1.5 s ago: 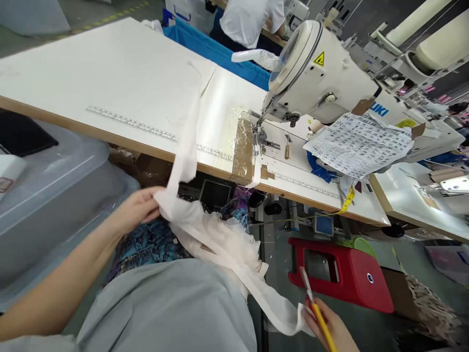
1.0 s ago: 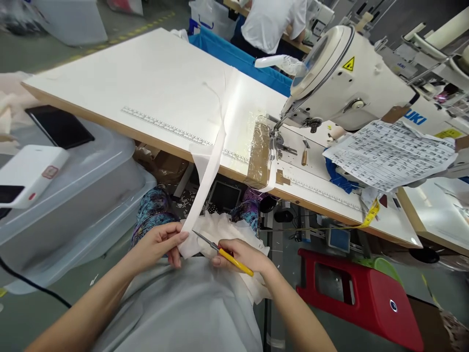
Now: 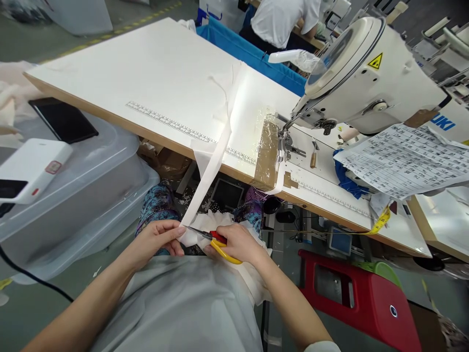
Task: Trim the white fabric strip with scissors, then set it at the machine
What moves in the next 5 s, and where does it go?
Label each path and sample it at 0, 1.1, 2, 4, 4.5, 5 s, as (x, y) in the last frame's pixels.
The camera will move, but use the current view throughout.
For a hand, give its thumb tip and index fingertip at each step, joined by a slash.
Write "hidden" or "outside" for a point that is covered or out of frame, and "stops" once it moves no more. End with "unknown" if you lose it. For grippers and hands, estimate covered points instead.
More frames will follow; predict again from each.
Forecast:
yellow and red handled scissors: (215, 241) (238, 259) (235, 247) (356, 308) (285, 292) (217, 232)
long white fabric strip: (208, 176) (162, 148) (160, 148) (192, 157) (202, 174) (202, 163)
left hand: (190, 228)/(183, 240) (151, 210)/(144, 213) (216, 226)/(210, 233) (186, 103)/(185, 114) (192, 236)/(187, 245) (187, 214)/(184, 222)
right hand: (205, 252)/(222, 246) (223, 262)/(239, 263) (219, 254)/(236, 252) (316, 290)/(313, 294) (270, 288)/(280, 294) (203, 241)/(221, 237)

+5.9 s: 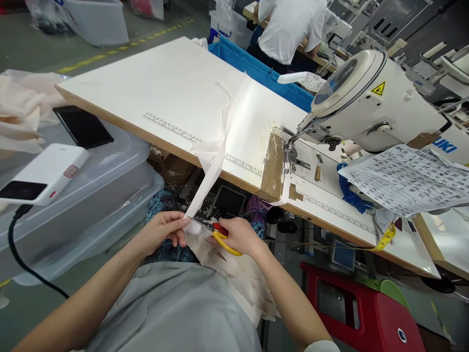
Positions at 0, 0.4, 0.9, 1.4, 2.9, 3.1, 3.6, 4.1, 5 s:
yellow and red handled scissors: (216, 233) (215, 236) (231, 255) (245, 260) (237, 255) (236, 255) (234, 250) (260, 272) outside
long white fabric strip: (213, 169) (214, 164) (217, 156) (177, 153) (193, 164) (193, 164) (192, 162) (195, 161) (215, 204)
left hand: (195, 220)/(189, 230) (193, 220)/(186, 230) (204, 174)/(203, 173) (138, 236)/(124, 241) (218, 233)/(207, 245) (216, 233)/(207, 245) (222, 235)/(212, 246) (219, 130)/(213, 122) (209, 140)/(207, 155)
right hand: (205, 241)/(224, 237) (206, 241)/(223, 240) (217, 253)/(237, 255) (228, 263)/(245, 265) (222, 260)/(243, 261) (220, 261)/(243, 262) (218, 253)/(236, 254) (245, 265)/(248, 267) (392, 349)/outside

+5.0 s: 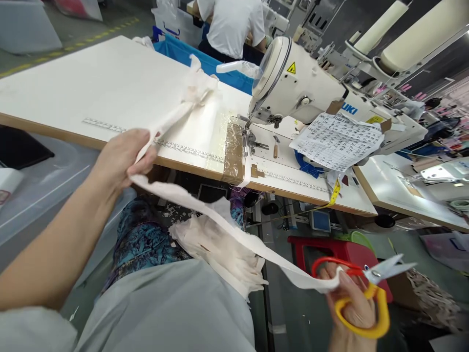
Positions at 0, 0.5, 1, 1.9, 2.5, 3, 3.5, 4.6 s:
yellow and red handled scissors: (364, 284) (274, 279) (195, 242) (185, 236) (183, 236) (200, 247) (209, 245) (213, 238)
long white fabric strip: (172, 193) (174, 179) (176, 173) (175, 173) (175, 173) (183, 161) (131, 161) (131, 159)
left hand: (154, 134)/(157, 149) (163, 230)/(164, 236) (151, 227)/(151, 233) (152, 231)/(153, 240) (153, 231)/(154, 243) (168, 185)/(169, 185) (121, 243)/(129, 244) (188, 220)/(183, 233)
right hand: (336, 271)/(337, 282) (258, 275)/(269, 279) (184, 251)/(201, 246) (176, 248)/(194, 238) (173, 246)/(189, 238) (189, 253)/(208, 247) (193, 253)/(212, 250) (199, 250)/(219, 244)

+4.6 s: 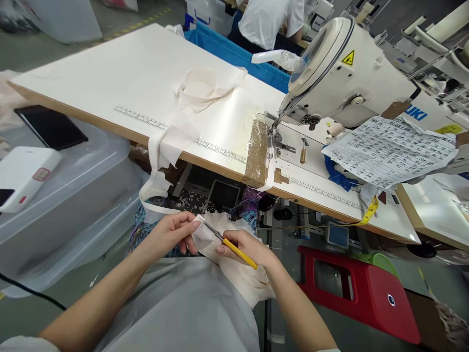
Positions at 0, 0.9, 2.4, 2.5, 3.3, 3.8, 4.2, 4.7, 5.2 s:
yellow and red handled scissors: (227, 242) (221, 240) (334, 343) (295, 308) (210, 243) (207, 241) (214, 250) (227, 257) (234, 250)
long white fabric strip: (155, 152) (155, 153) (182, 181) (191, 177) (196, 172) (194, 170) (203, 145) (169, 153) (170, 157)
left hand: (205, 221)/(198, 233) (203, 222)/(194, 233) (182, 221)/(182, 226) (185, 232)/(186, 236) (181, 236)/(180, 245) (183, 235)/(178, 245) (174, 205)/(173, 193) (153, 209)/(147, 217) (202, 235)/(195, 244)
right hand: (213, 254)/(233, 250) (206, 247)/(228, 246) (321, 349)/outside (275, 304)/(282, 312) (202, 254)/(219, 246) (198, 251)/(216, 243) (204, 255)/(223, 253) (214, 262)/(234, 261) (216, 255)/(234, 256)

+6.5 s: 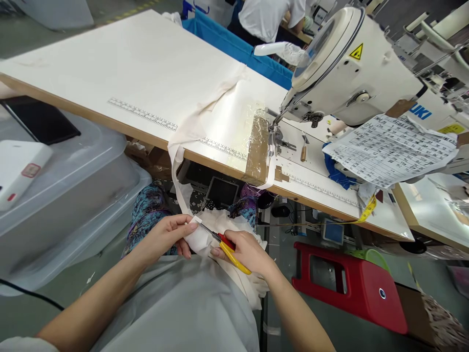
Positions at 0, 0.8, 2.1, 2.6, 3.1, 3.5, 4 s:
yellow and red handled scissors: (225, 245) (219, 241) (292, 246) (414, 305) (346, 338) (228, 254) (212, 239)
long white fabric strip: (174, 154) (175, 154) (178, 160) (198, 198) (195, 180) (203, 174) (202, 170)
left hand: (203, 224)/(196, 235) (200, 228)/(194, 240) (179, 166)/(173, 163) (208, 175)/(207, 179) (181, 225)/(178, 228) (184, 230)/(180, 238) (181, 225)/(177, 236)
right hand: (210, 253)/(232, 250) (207, 250)/(228, 247) (268, 240)/(257, 246) (371, 279)/(361, 285) (324, 331)/(332, 345) (214, 262)/(233, 260) (198, 250)/(219, 242)

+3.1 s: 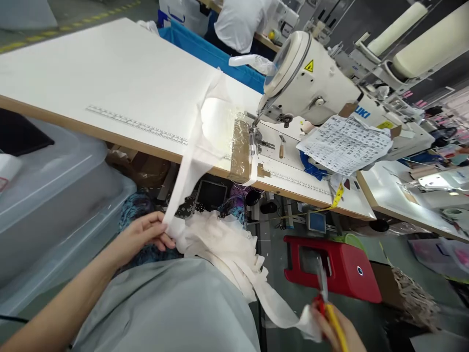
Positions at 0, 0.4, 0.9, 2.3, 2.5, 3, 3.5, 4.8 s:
yellow and red handled scissors: (328, 307) (220, 248) (204, 236) (222, 238) (223, 241) (225, 237) (215, 239) (211, 229)
long white fabric strip: (183, 181) (192, 174) (192, 172) (195, 162) (159, 158) (170, 158) stops
left hand: (173, 224)/(169, 229) (176, 229)/(172, 239) (173, 225)/(169, 237) (176, 185)/(177, 191) (135, 212)/(133, 211) (194, 222)/(186, 236) (192, 220)/(188, 232) (203, 222)/(200, 230)
right hand: (310, 304)/(317, 316) (207, 257)/(226, 253) (191, 248)/(211, 239) (207, 241)/(224, 242) (210, 243)/(225, 244) (209, 243)/(225, 244) (202, 248)/(221, 245) (200, 236)/(209, 235)

